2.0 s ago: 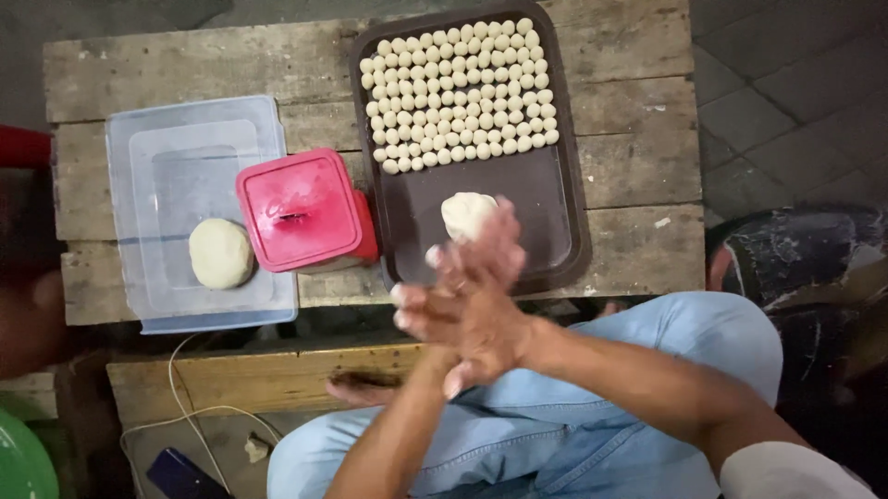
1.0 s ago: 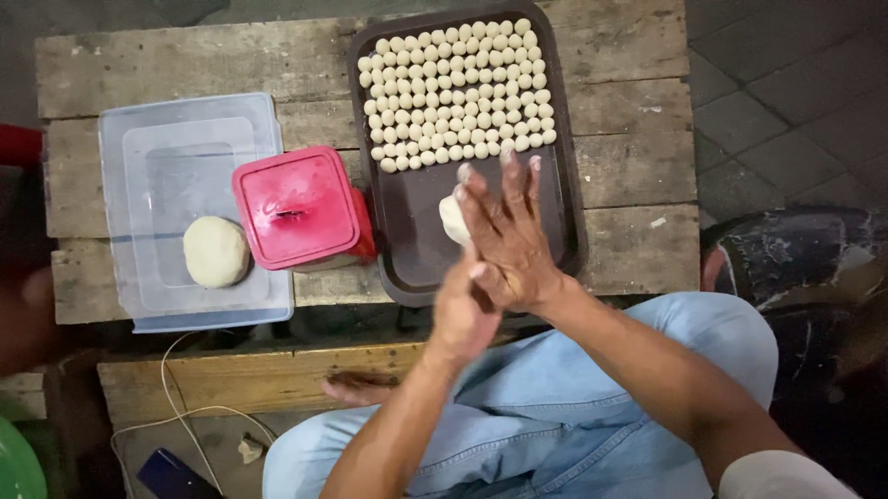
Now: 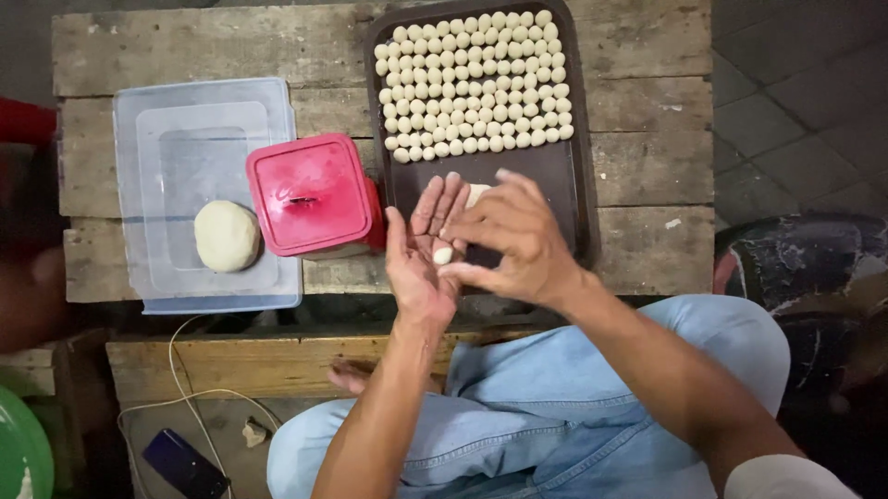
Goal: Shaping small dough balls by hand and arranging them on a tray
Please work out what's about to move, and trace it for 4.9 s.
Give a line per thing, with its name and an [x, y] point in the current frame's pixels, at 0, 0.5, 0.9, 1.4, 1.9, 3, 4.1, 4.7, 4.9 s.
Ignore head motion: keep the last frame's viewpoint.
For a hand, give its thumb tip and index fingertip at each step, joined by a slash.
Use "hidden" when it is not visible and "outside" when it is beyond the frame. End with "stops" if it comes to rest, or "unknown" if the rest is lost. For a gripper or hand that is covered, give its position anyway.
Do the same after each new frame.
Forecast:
small dough ball: [443, 255] [511, 167] [564, 143] [568, 143] [565, 146] stops
small dough ball: hidden hidden hidden hidden hidden hidden hidden [474, 188] [460, 203]
soft white dough lump: [479, 198] [479, 198] [479, 198] [479, 198] [479, 198] [479, 198] [475, 205] [470, 217] [467, 212]
left hand: [386, 208]/[438, 180] [371, 222]/[423, 175] [394, 220]/[436, 181] [403, 220]/[441, 184] [407, 221]/[443, 188] [424, 213]/[442, 190] [491, 250]/[487, 204] [482, 223]/[458, 194] [463, 212]/[448, 199]
right hand: [443, 270]/[446, 234] [515, 182]/[512, 158] [566, 155]/[566, 125] [566, 160]/[564, 128] [572, 156]/[565, 126] [576, 148]/[567, 119] [507, 216]/[503, 197] [519, 183]/[493, 148] [528, 186]/[477, 170]

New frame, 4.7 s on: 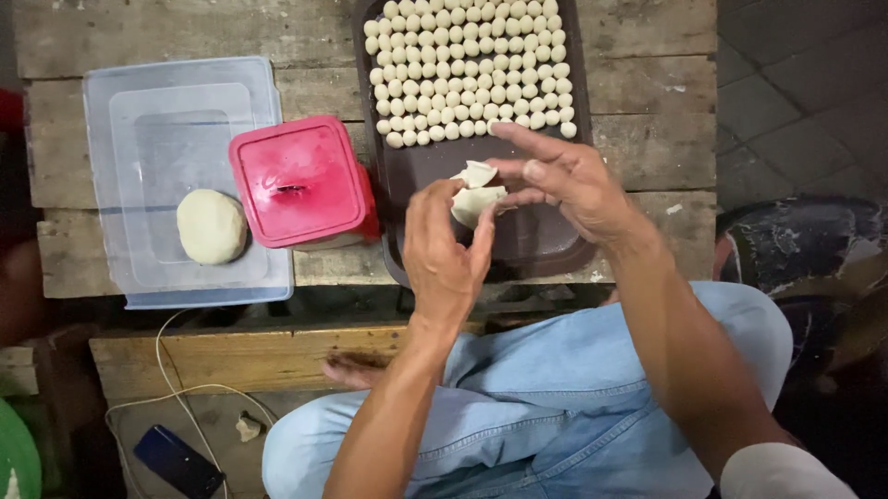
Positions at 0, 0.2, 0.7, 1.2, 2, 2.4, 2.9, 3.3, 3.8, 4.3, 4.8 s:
small dough ball: [477, 173] [462, 190] [330, 188] [340, 187] [458, 191] [466, 189] [465, 194] [470, 200] hidden hidden hidden
left hand: [485, 210]/[460, 180] [466, 199]/[450, 185] [319, 190]/[309, 187] [336, 193]/[326, 187] [452, 197]/[444, 183] [458, 199]/[454, 188] [453, 199]/[449, 184] [457, 196]/[467, 196] [504, 221]/[520, 206] [484, 253]/[500, 238] [495, 270]/[494, 245]
right hand: [527, 168]/[497, 131] [537, 171]/[480, 154] [538, 144]/[496, 135] [484, 185]/[482, 163] [471, 202]/[467, 185] [476, 199]/[478, 171] [474, 202]/[477, 185] [473, 208]/[480, 188] [499, 216]/[466, 136] [476, 282]/[460, 163] [467, 338]/[438, 295]

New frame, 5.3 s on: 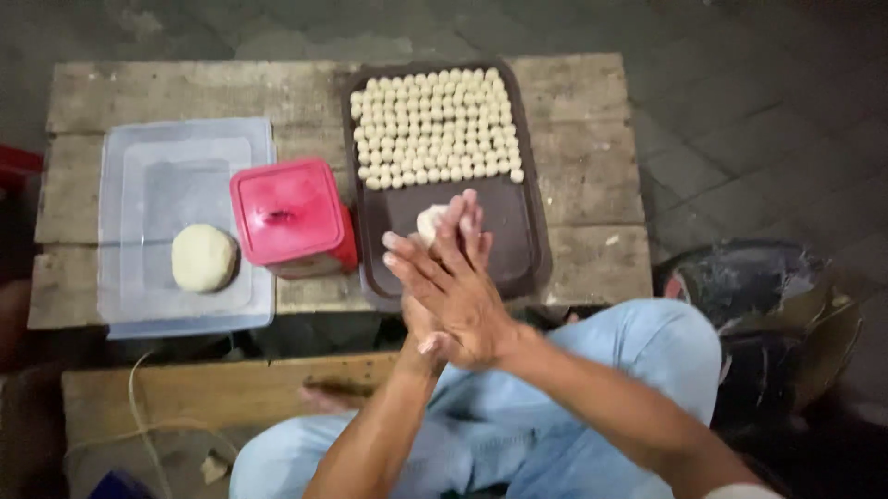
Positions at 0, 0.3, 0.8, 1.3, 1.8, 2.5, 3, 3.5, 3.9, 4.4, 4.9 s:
small dough ball: hidden hidden [475, 223] [506, 174] stops
small dough ball: hidden hidden hidden hidden hidden hidden [463, 202] [333, 207] [304, 220] [443, 230] [449, 234]
left hand: [433, 261]/[451, 236] [458, 336]/[424, 264] [492, 221]/[483, 209] [506, 178]/[507, 162] [476, 170]/[484, 146] [458, 254]/[458, 219] [466, 234]/[436, 201] [331, 207]/[319, 194] [311, 228]/[290, 225] [441, 236]/[431, 227] [440, 233]/[437, 228]
right hand: [408, 324]/[396, 235] [440, 274]/[434, 196] [628, 159]/[602, 138] [689, 140]/[646, 134] [571, 169]/[574, 159] [462, 242]/[463, 225] [494, 201]/[475, 194] [505, 190]/[479, 179] [479, 204]/[465, 196] [446, 245]/[447, 220] [454, 238]/[453, 226]

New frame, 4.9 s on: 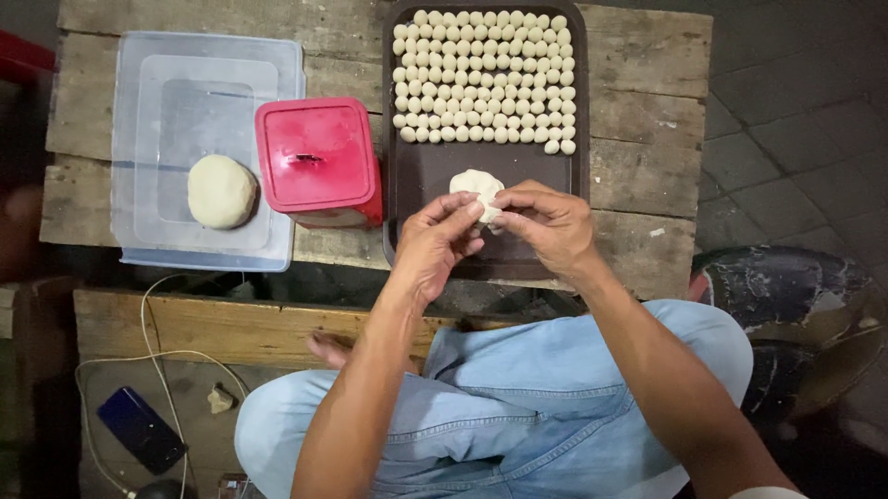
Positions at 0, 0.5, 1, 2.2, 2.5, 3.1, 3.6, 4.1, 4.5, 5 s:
small dough ball: [488, 209] [498, 205] [494, 210] hidden hidden hidden [516, 185] [528, 165] [537, 151] [537, 151]
left hand: [477, 207]/[474, 199] [497, 212]/[493, 212] [479, 206]/[479, 196] [483, 210]/[521, 181] [473, 237]/[503, 179] [499, 216]/[520, 217] [528, 195]/[518, 166] [538, 154]/[537, 143] [515, 173]/[513, 146] [470, 282]/[466, 268]
right hand: [494, 216]/[495, 203] [505, 206]/[507, 196] [501, 215]/[500, 206] [503, 280]/[530, 215] [524, 258]/[539, 172] [472, 275]/[479, 199] [712, 159]/[719, 96] [770, 148]/[761, 91] [640, 136]/[638, 114] [450, 231]/[447, 190]

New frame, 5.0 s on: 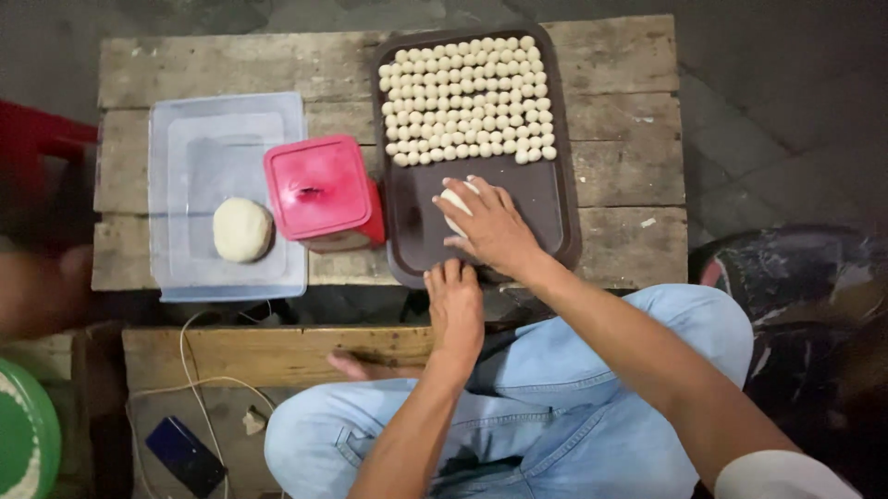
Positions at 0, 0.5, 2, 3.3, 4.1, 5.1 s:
soft white dough lump: [462, 207] [454, 222] [447, 194] [475, 209] [482, 231] [480, 207]
left hand: [472, 286]/[467, 273] [470, 280]/[469, 273] [478, 279]/[476, 267] [522, 234]/[506, 190] [525, 274]/[504, 230] [521, 228]/[490, 187]
right hand: [447, 240]/[439, 202] [445, 236]/[433, 214] [408, 145]/[423, 97] [550, 217]/[572, 182] [553, 226]/[569, 185] [555, 226]/[569, 188]

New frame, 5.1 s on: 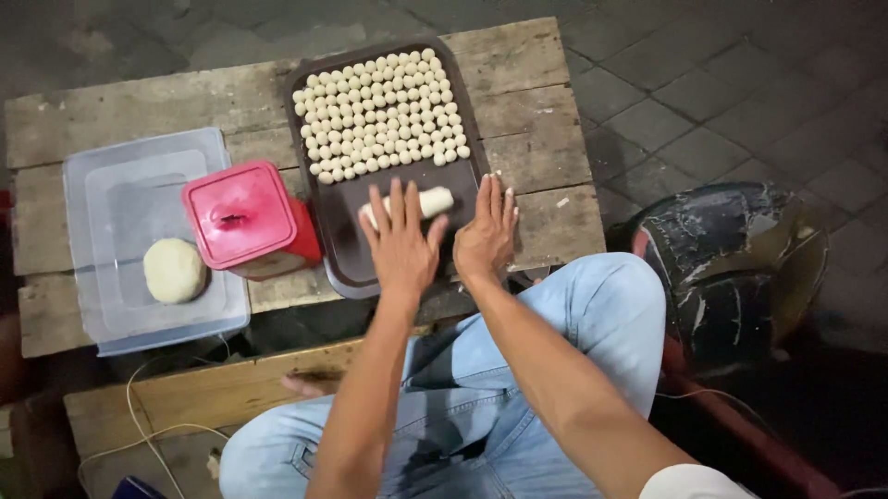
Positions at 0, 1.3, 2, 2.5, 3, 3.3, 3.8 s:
soft white dough lump: [407, 208] [401, 216] [406, 215] [407, 223] [414, 222] [411, 222] [401, 241]
left hand: [445, 221]/[412, 188] [444, 224]/[429, 190] [446, 231]/[430, 189] [399, 249]/[381, 202] [382, 240]/[387, 217] [380, 242]/[384, 217] [371, 259]/[375, 217]
right hand: [480, 216]/[485, 179] [482, 223]/[485, 181] [485, 219]/[491, 181] [456, 226]/[466, 173] [443, 230]/[430, 208] [442, 226]/[434, 202] [447, 246]/[440, 215]

